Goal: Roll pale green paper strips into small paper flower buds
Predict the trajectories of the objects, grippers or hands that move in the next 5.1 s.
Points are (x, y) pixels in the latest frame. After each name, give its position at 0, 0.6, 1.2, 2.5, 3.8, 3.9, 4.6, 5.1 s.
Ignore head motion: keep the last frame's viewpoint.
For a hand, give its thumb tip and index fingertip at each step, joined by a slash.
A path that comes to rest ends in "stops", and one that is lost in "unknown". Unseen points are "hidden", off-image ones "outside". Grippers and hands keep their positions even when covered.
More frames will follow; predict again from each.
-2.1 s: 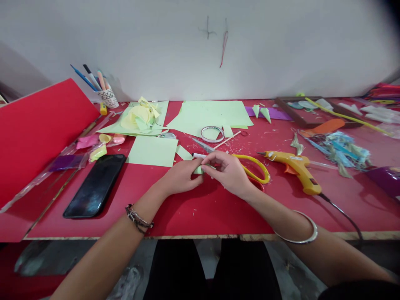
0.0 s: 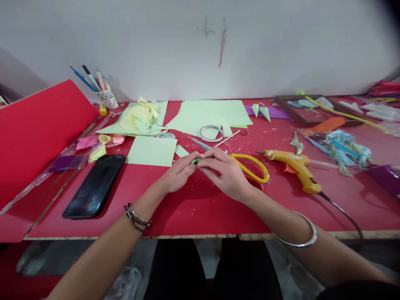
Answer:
pale green rolled paper cone: (195, 163) (197, 167) (203, 162) stops
left hand: (197, 167)/(201, 168) (195, 169)/(201, 169) (207, 169)/(211, 163) (206, 168)/(202, 166) (205, 167)/(202, 165) (205, 166)/(200, 166) stops
right hand: (204, 167)/(196, 170) (204, 166)/(201, 163) (210, 157)/(209, 152) (203, 163)/(203, 158) (206, 166)/(205, 161) (206, 166)/(205, 161) (202, 162)/(204, 161) (203, 160)/(206, 161)

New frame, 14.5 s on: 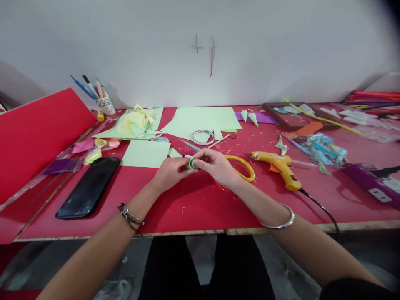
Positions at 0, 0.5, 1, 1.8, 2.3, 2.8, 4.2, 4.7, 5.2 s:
left hand: (198, 169)/(190, 169) (198, 169)/(191, 170) (195, 168)/(192, 166) (195, 168)/(191, 170) (194, 169)/(192, 169) (195, 172)/(192, 171) (199, 169)/(199, 173) (201, 171)/(201, 171) (196, 171)/(196, 170)
right hand: (193, 162)/(193, 161) (193, 164)/(193, 161) (195, 167)/(196, 156) (198, 166)/(195, 171) (194, 168)/(195, 170) (196, 169)/(194, 170) (196, 165)/(195, 168) (211, 151)/(206, 151) (193, 174)/(184, 164)

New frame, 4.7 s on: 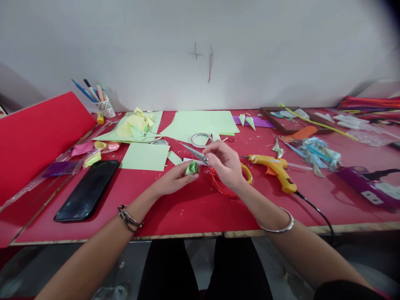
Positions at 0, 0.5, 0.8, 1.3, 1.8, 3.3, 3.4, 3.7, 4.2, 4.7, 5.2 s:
pale green rolled paper cone: (192, 168) (191, 171) (192, 170) (190, 165) (193, 163) (189, 161) (189, 160) (189, 163) (191, 158) (192, 158) (188, 162)
left hand: (200, 174)/(199, 174) (195, 174)/(195, 172) (194, 172)/(196, 167) (194, 171)/(195, 168) (193, 170)/(192, 152) (183, 159)/(190, 154) (182, 157)/(188, 152) (176, 156)/(180, 153) (154, 214)/(158, 208) (154, 213)/(158, 210) (167, 168)/(175, 158)
right hand: (209, 155)/(204, 154) (192, 177)/(183, 167) (192, 174)/(186, 167) (192, 171)/(188, 162) (199, 162)/(190, 160) (192, 168)/(186, 156) (192, 168)/(186, 157) (193, 170)/(189, 161) (193, 166)/(190, 161) (191, 166)/(188, 162) (188, 172)/(187, 171)

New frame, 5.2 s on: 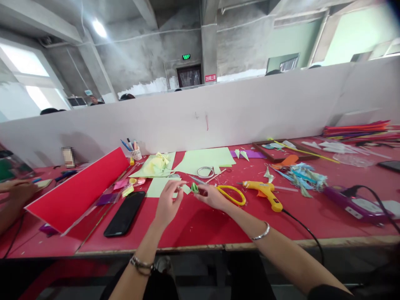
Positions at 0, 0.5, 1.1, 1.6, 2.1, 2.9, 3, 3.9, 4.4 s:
pale green rolled paper cone: (194, 187) (193, 191) (197, 195) (197, 195) (196, 197) (193, 195) stops
curled pale green paper strip: hidden hidden hidden (197, 192) (189, 186) (195, 187) (195, 186) (195, 191) (195, 194)
left hand: (181, 190)/(185, 184) (188, 188)/(195, 185) (191, 192)/(199, 190) (194, 189)/(198, 190) (185, 185)/(186, 187) (194, 188)/(195, 190) (194, 189)/(194, 186) (194, 192)/(194, 200) (196, 197)/(195, 202)
right hand: (195, 195)/(194, 195) (194, 197)/(195, 198) (194, 202)/(200, 204) (195, 200)/(199, 204) (202, 199)/(194, 190) (197, 189)/(196, 189) (198, 189)/(196, 190) (196, 191)/(196, 193) (195, 194)/(196, 194)

